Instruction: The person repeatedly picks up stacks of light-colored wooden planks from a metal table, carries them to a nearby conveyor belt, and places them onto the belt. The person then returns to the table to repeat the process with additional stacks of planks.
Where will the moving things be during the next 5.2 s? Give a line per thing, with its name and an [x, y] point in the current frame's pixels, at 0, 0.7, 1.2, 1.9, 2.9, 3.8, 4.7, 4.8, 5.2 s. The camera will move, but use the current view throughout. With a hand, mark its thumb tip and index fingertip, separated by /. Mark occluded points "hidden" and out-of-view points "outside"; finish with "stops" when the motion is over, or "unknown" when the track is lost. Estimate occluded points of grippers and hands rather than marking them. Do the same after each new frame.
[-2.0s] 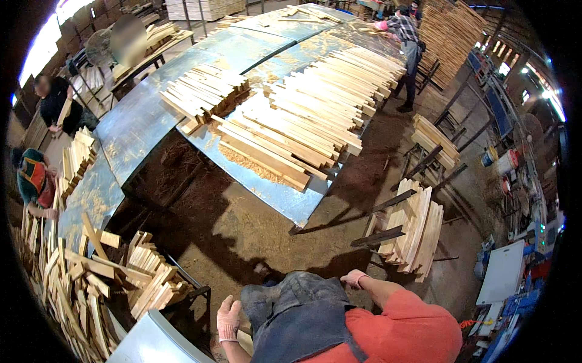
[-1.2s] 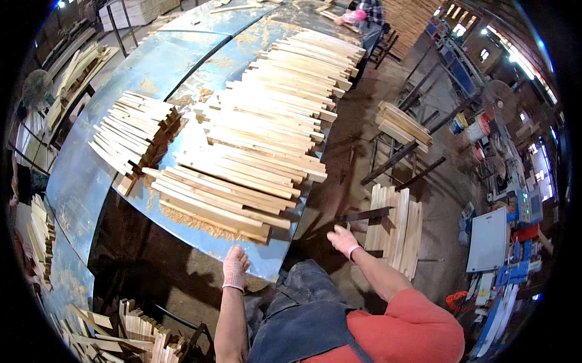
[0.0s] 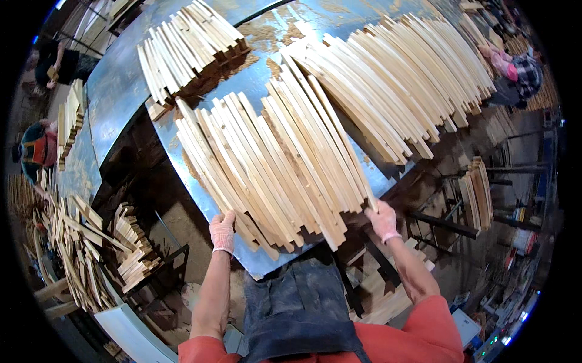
large bundle of light wooden planks: [273, 163] [268, 169] [256, 203] [254, 207] [157, 326] [178, 361] outside outside outside
left hand: [231, 210]/[234, 220] [222, 194]/[202, 193] [213, 236]/[209, 229] [220, 248]/[219, 237] outside outside outside outside outside
right hand: [368, 211]/[371, 200] [336, 139]/[335, 126] [311, 174]/[311, 161] [299, 182]/[298, 173] [139, 320]/[141, 315] [145, 356]/[147, 355] outside outside outside

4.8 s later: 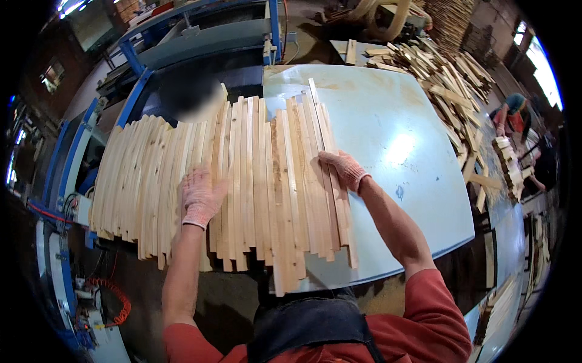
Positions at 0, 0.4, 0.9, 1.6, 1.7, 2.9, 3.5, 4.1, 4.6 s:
large bundle of light wooden planks: [271, 181] [280, 177] [278, 181] [259, 175] [253, 173] [307, 164] [307, 164] [307, 164] hidden
left hand: [227, 183]/[206, 164] [257, 196]/[245, 170] [252, 195]/[241, 170] [129, 203]/[113, 192] [118, 210]/[102, 200] [112, 264]/[124, 260] [246, 291]/[242, 288] [338, 287]/[336, 281] [406, 269]/[404, 265]
right hand: [319, 156]/[323, 159] [306, 166]/[330, 148] [271, 169]/[281, 148] [253, 180]/[266, 163] [252, 177]/[264, 172] [246, 227]/[253, 225] [316, 331]/[319, 328] [349, 344]/[346, 344] [387, 343]/[385, 341]

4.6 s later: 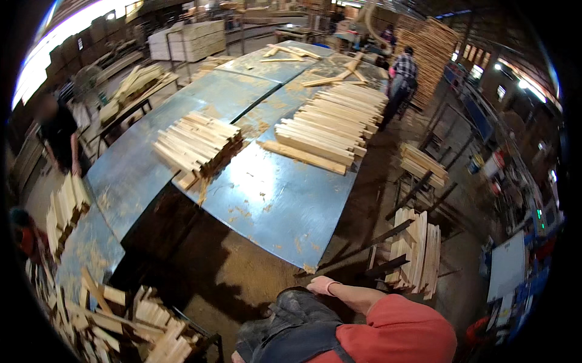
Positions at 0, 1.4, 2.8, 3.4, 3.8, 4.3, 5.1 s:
wide light wooden plank: hidden [76, 196] [76, 196] [74, 196] [73, 193] [56, 259] [120, 338]
left hand: [241, 343]/[238, 340] [155, 265]/[159, 268] [92, 218]/[91, 224] [78, 208]/[79, 214] [81, 205]/[83, 210] [102, 254]/[104, 257] [189, 322]/[193, 321]
right hand: [316, 291]/[315, 290] [206, 229]/[211, 230] [126, 206]/[129, 212] [125, 206]/[131, 213] [127, 205]/[133, 212] [125, 204]/[129, 199] [127, 207]/[128, 206]

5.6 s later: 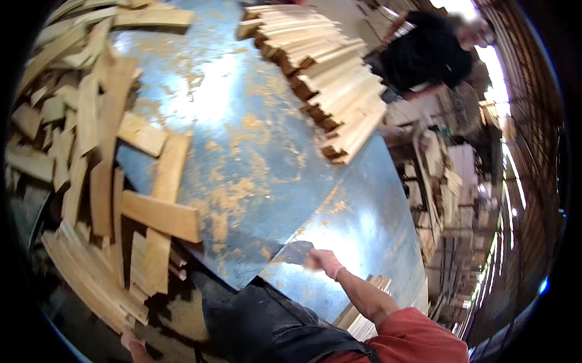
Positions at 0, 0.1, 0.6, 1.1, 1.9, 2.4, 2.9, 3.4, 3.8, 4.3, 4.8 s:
light wooden plank with a dark knot: [357, 128] [357, 128] [357, 128] [357, 128] [360, 129] [359, 129] [357, 134] [333, 166] [334, 172] [356, 205] [334, 250]
left hand: [131, 319]/[129, 318] [139, 314]/[138, 313] [209, 276]/[208, 280] [323, 161]/[310, 156] [339, 159]/[327, 149] [333, 165]/[319, 160] [328, 168]/[316, 166] [289, 228]/[284, 208] [290, 256]/[288, 244] [294, 272]/[294, 258] [296, 282]/[287, 267]
right hand: [311, 252]/[310, 259] [311, 253]/[309, 259] [296, 255]/[298, 262] [302, 250]/[302, 257] [336, 177]/[337, 173] [332, 182]/[335, 176] [333, 179]/[331, 173] [299, 236]/[296, 229] [292, 263]/[287, 262] [300, 261]/[293, 256] [316, 266]/[322, 258]

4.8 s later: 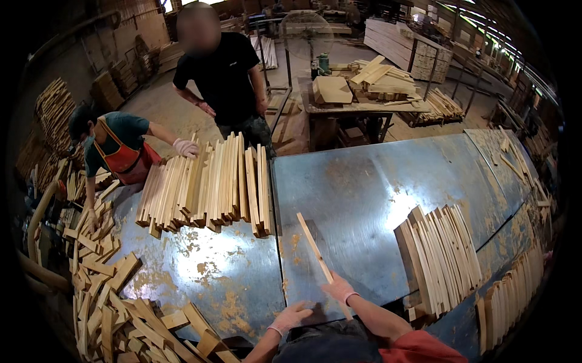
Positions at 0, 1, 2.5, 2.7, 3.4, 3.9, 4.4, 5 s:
light wooden plank with a dark knot: [323, 263] [332, 265] [309, 211] [308, 212] [309, 212] stops
left hand: [310, 311]/[306, 305] [294, 331]/[293, 330] [193, 200]/[180, 200] [194, 210]/[181, 210] [233, 204]/[237, 197] [230, 190]/[227, 188] [208, 213]/[201, 214] [207, 212]/[181, 201]
right hand: [324, 284]/[328, 273] [338, 291]/[342, 287] [325, 242]/[330, 231] stops

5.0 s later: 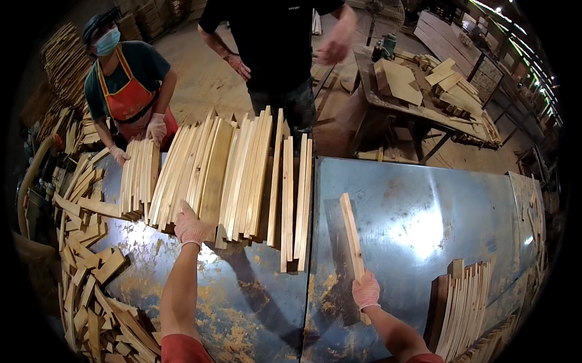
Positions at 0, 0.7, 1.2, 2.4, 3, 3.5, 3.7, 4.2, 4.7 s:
light wooden plank with a dark knot: [356, 254] [361, 253] [363, 252] [355, 252] [377, 289] [378, 303] [386, 302] [395, 302] [458, 335]
small bunch of light wooden planks: [207, 171] [220, 181] [220, 182] [239, 288] [321, 318] [371, 307] [370, 301] [384, 298] [460, 328]
left hand: [215, 225]/[180, 202] [239, 245]/[206, 221] [241, 247]/[206, 221] [255, 331]/[227, 307] outside/[294, 337] [364, 348]/[355, 326] [351, 348]/[348, 334] [357, 355]/[352, 340] [342, 343]/[338, 332]
right hand: [356, 282]/[366, 270] [360, 278]/[369, 266] [363, 278]/[371, 267] [357, 291]/[363, 285] [367, 331]/[368, 329] [364, 357]/[369, 343] [366, 340]/[380, 320] [379, 324]/[393, 301] [447, 339]/[463, 331]

